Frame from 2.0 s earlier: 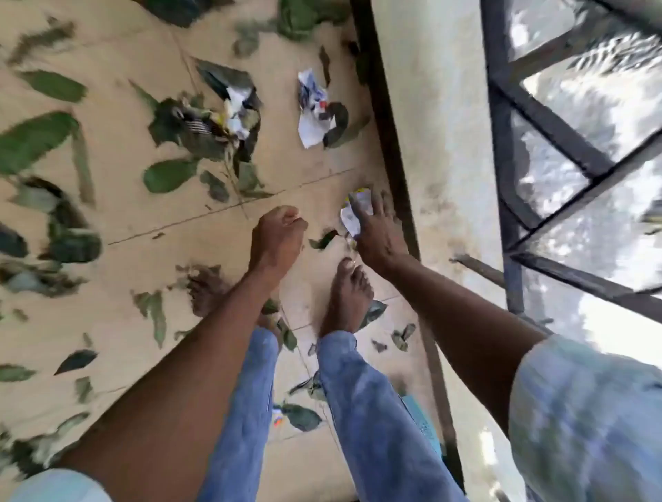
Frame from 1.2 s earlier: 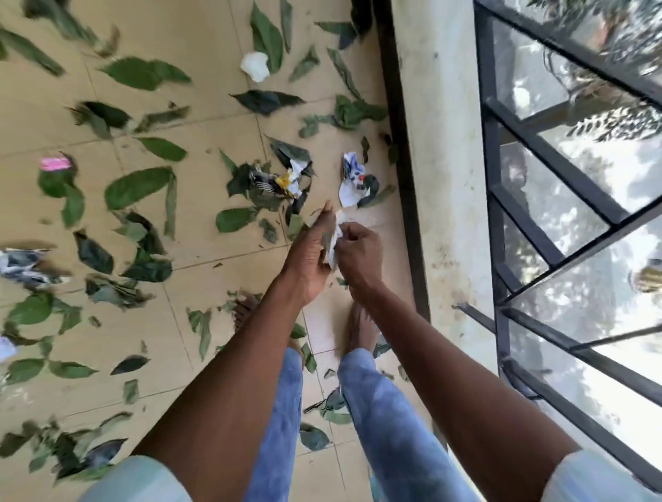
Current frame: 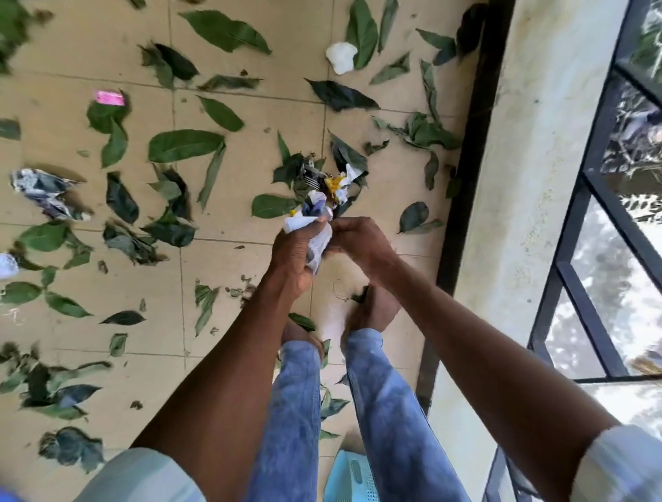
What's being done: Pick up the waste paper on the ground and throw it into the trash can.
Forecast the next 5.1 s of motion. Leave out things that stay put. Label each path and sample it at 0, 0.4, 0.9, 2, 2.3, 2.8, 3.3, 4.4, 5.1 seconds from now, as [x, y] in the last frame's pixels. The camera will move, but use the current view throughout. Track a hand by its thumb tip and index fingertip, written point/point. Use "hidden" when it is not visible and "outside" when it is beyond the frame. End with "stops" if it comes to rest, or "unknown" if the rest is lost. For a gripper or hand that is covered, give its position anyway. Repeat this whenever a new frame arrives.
crumpled white paper with yellow spot: [312, 240] [276, 233] [274, 240] [257, 112] [273, 103] [189, 81] [37, 140] outside outside
crumpled white and blue printed paper: [314, 205] [285, 208] [279, 208] [259, 95] [268, 91] [185, 83] [62, 137] outside outside
crumpled yellow, white and black wrapper: [339, 183] [339, 183] [329, 202] hidden hidden hidden hidden hidden hidden
small white paper wad: [340, 57] [340, 57] [340, 57] [340, 57] [313, 39] outside [62, 115] outside hidden
small pink wrapper: [110, 98] [110, 98] [110, 98] [110, 98] [110, 98] [110, 98] [110, 98] outside hidden
left hand: [323, 223]/[325, 220] [282, 222]/[283, 219] [285, 219]/[288, 210] [267, 82]/[260, 86] [276, 79]/[276, 74] [187, 53]/[185, 44] [60, 127]/[27, 99] outside outside
right hand: [330, 249]/[318, 238] [340, 203]/[342, 168] [324, 211]/[328, 193] [341, 64]/[341, 63] [353, 69]/[329, 44] outside [96, 85]/[79, 84] outside outside

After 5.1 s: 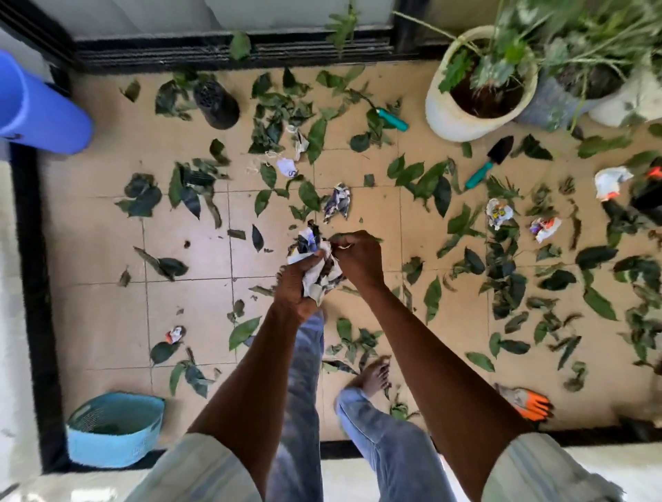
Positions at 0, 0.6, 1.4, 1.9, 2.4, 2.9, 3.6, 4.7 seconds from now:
crumpled white paper with yellow spot: [303, 259] [267, 207] [280, 209] [259, 188] [246, 192] [242, 194] [240, 195] [189, 169]
crumpled white and blue printed paper: [308, 240] [270, 189] [281, 196] [257, 173] [243, 177] [237, 181] [234, 183] [183, 152]
crumpled grey newspaper piece: [337, 202] [337, 202] [332, 192] [297, 162] [295, 166] [278, 180] [281, 177] [246, 120]
crumpled off-white paper strip: [300, 143] [300, 143] [300, 143] [300, 143] [296, 151] [281, 162] [277, 166] [237, 103]
white paper scrap marked S: [287, 167] [287, 167] [287, 167] [287, 167] [287, 167] [273, 175] hidden hidden
left hand: [323, 258]/[329, 258] [284, 202]/[284, 198] [294, 202]/[294, 200] [270, 179]/[273, 176] [256, 181]/[256, 180] [251, 184]/[253, 181] [249, 185]/[248, 181] [202, 149]/[204, 155]
right hand: [333, 248]/[332, 246] [324, 202]/[333, 194] [337, 190]/[334, 190] [300, 155]/[296, 156] [304, 163]/[297, 151] [279, 182]/[277, 176] [289, 173]/[278, 158] [247, 125]/[247, 122]

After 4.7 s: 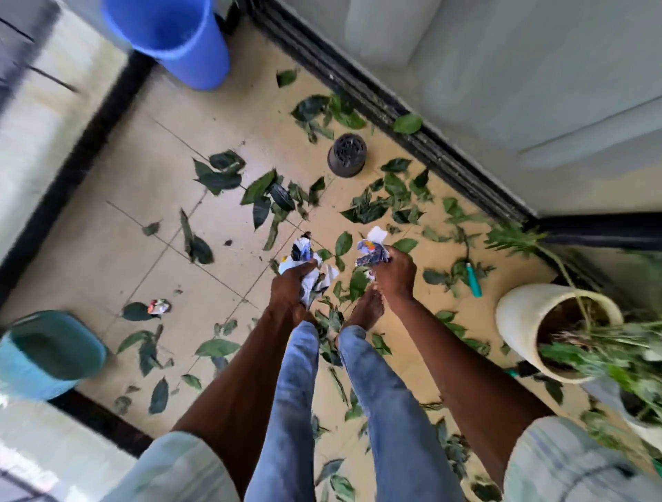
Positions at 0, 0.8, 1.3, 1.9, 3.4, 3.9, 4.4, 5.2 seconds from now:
crumpled white paper with yellow spot: [295, 269] [120, 385] outside outside hidden hidden hidden hidden
crumpled white and blue printed paper: [302, 249] [139, 340] outside outside hidden hidden hidden hidden
crumpled grey newspaper piece: [372, 255] [323, 265] [52, 88] outside hidden hidden hidden hidden
crumpled off-white paper strip: [376, 235] [336, 222] [15, 1] outside hidden hidden hidden hidden
left hand: [320, 264]/[316, 263] [209, 378]/[180, 402] outside outside outside outside outside [159, 151]/[160, 151]
right hand: [371, 264]/[372, 257] [331, 304]/[329, 263] [94, 133]/[90, 132] outside outside outside [37, 39]/[37, 56] [198, 116]/[195, 117]

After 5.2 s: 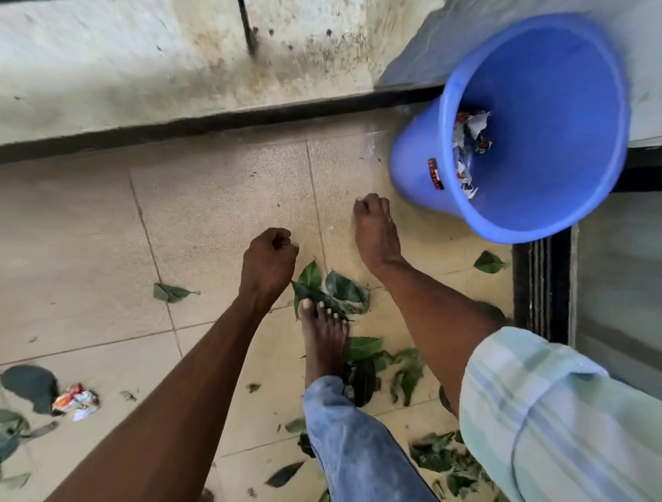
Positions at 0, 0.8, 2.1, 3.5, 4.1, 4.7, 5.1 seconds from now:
small crumpled red and white wrapper: [76, 401] [76, 401] hidden outside outside hidden hidden
left hand: [293, 245]/[290, 235] [23, 467]/[38, 453] unknown
right hand: [373, 226]/[363, 213] [132, 392]/[125, 384] unknown

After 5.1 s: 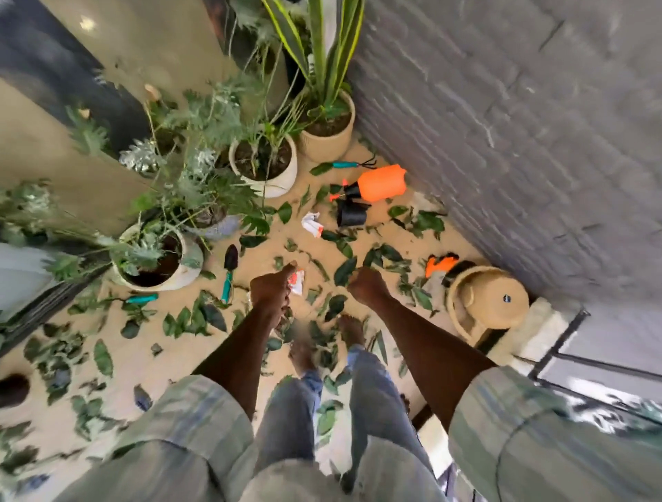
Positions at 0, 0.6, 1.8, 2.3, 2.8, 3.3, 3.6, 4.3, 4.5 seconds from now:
crumpled white paper with orange patch: [312, 224] [312, 224] [271, 272] [256, 283] [243, 297] [231, 300] [241, 292] [308, 255] [321, 255]
crumpled white, orange and purple paper: [296, 282] [296, 282] [296, 282] [277, 277] [250, 292] [235, 297] [245, 290] [308, 251] [323, 252]
crumpled white, yellow and blue paper: [257, 299] [257, 299] [257, 299] [257, 299] [257, 299] [255, 302] [262, 285] [318, 250] [331, 250]
left hand: [294, 266]/[289, 285] [290, 243]/[293, 254] [268, 272]/[269, 273] [255, 271]/[257, 276] [249, 286]/[251, 287] [231, 295]/[233, 298] [243, 288]/[243, 284] [307, 249]/[310, 241] [324, 251]/[325, 247]
right hand: [353, 284]/[354, 285] [321, 239]/[315, 229] [288, 275]/[287, 269] [278, 279]/[279, 269] [250, 293]/[250, 290] [262, 304]/[252, 303] [259, 285]/[258, 281] [315, 252]/[315, 251] [328, 248]/[329, 249]

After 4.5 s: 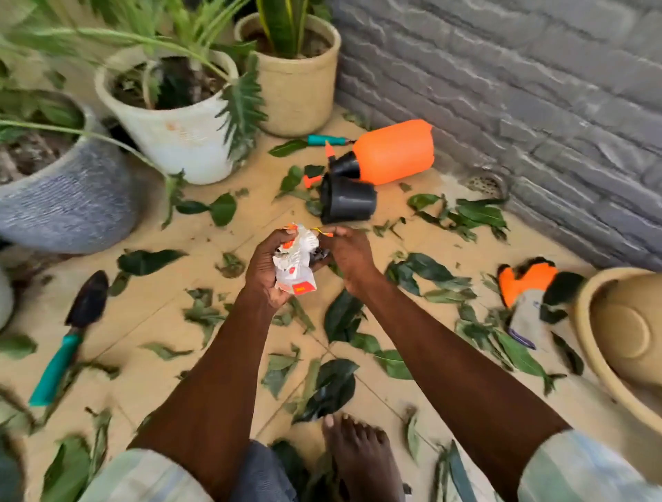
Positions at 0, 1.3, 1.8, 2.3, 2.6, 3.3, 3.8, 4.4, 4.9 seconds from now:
crumpled white paper with orange patch: [296, 273] [407, 231] hidden hidden hidden hidden hidden hidden hidden
crumpled white, orange and purple paper: [300, 244] [398, 201] hidden hidden hidden hidden hidden hidden hidden
left hand: [304, 233]/[306, 230] [379, 202]/[415, 194] unknown
right hand: [312, 239]/[315, 239] [441, 165]/[424, 167] unknown

